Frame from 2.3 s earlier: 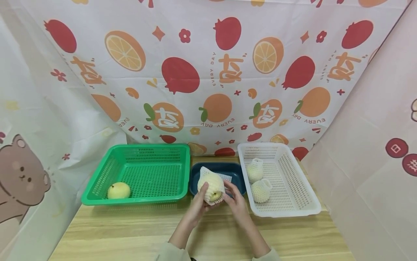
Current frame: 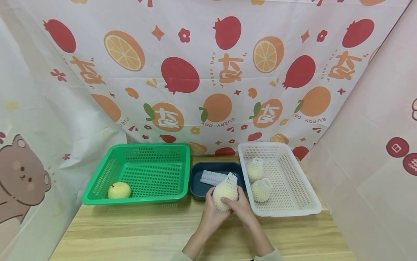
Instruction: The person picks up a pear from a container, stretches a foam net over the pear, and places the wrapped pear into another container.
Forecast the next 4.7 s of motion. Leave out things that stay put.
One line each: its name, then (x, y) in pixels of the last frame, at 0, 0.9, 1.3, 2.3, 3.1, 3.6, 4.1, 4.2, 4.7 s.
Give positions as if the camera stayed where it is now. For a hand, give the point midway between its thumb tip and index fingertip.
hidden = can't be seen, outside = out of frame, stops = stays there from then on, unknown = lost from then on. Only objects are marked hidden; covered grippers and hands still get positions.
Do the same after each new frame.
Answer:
pear wrapped in white foam net: (225, 194) (259, 186) (265, 186) (295, 180) (283, 190) (280, 189) stops
left hand: (213, 198) (247, 207) (248, 205) (248, 206) stops
right hand: (216, 191) (252, 185) (261, 184) (286, 175) (276, 188) (269, 188) (275, 188) stops

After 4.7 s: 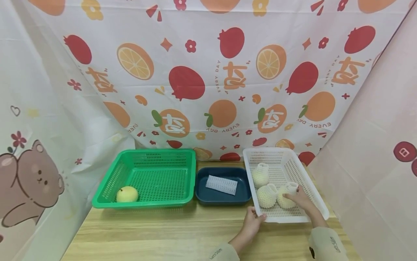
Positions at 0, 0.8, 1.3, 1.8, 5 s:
yellow pear: (127, 194) (127, 194) (127, 194) (127, 194) (145, 188)
left hand: (252, 213) (232, 213) (188, 202) (159, 194) (138, 181)
right hand: (282, 190) (263, 190) (217, 192) (182, 197) (178, 195)

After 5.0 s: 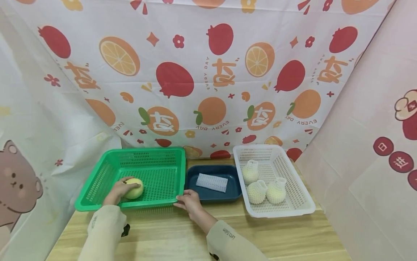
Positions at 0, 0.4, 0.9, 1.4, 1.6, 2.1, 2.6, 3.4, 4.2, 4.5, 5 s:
yellow pear: (133, 188) (141, 180) (165, 186) (179, 197) (184, 201) (199, 206) (206, 217) (212, 220) (215, 222) (215, 222) (219, 221)
left hand: (125, 181) (132, 174) (156, 178) (171, 191) (175, 195) (187, 204) (193, 216) (202, 222) (203, 224) (203, 223) (207, 223)
right hand: (167, 195) (168, 196) (170, 191) (169, 199) (173, 202) (187, 206) (196, 215) (202, 221) (203, 223) (203, 223) (208, 222)

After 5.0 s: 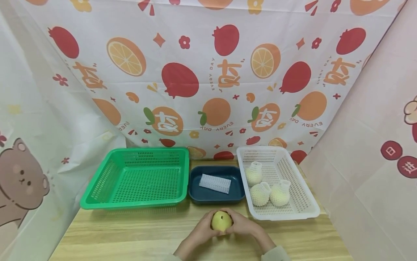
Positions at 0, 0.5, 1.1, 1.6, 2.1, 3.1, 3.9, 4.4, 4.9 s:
left hand: (209, 223) (207, 224) (197, 219) (184, 199) (184, 199) unknown
right hand: (211, 223) (209, 223) (210, 222) (216, 211) (214, 198) (209, 188) (210, 189) stops

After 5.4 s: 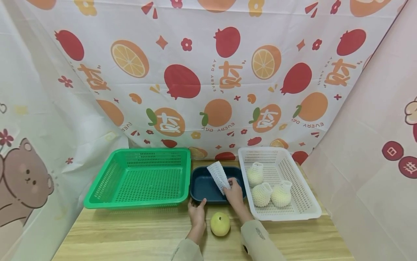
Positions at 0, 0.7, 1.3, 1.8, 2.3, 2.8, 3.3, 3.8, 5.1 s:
white foam net sleeve: (219, 178) (224, 182) (226, 192) (221, 195) (221, 203) (217, 204) (229, 212) (230, 216) (221, 222)
left hand: (186, 199) (186, 201) (198, 206) (206, 207) (200, 199) (202, 198) (214, 211) (214, 208) (201, 213)
right hand: (215, 186) (217, 192) (218, 201) (212, 205) (210, 204) (214, 202) (221, 199) (212, 205) (216, 212)

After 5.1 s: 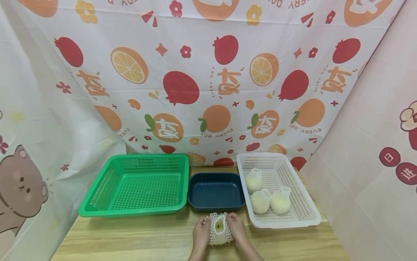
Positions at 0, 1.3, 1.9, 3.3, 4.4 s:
yellow pear: (220, 231) (220, 231) (220, 231) (219, 231) (213, 204)
white foam net sleeve: (220, 229) (219, 232) (219, 233) (220, 231) (212, 204)
left hand: (199, 220) (196, 222) (195, 226) (208, 234) (200, 205)
right hand: (215, 219) (215, 221) (216, 222) (218, 223) (214, 203)

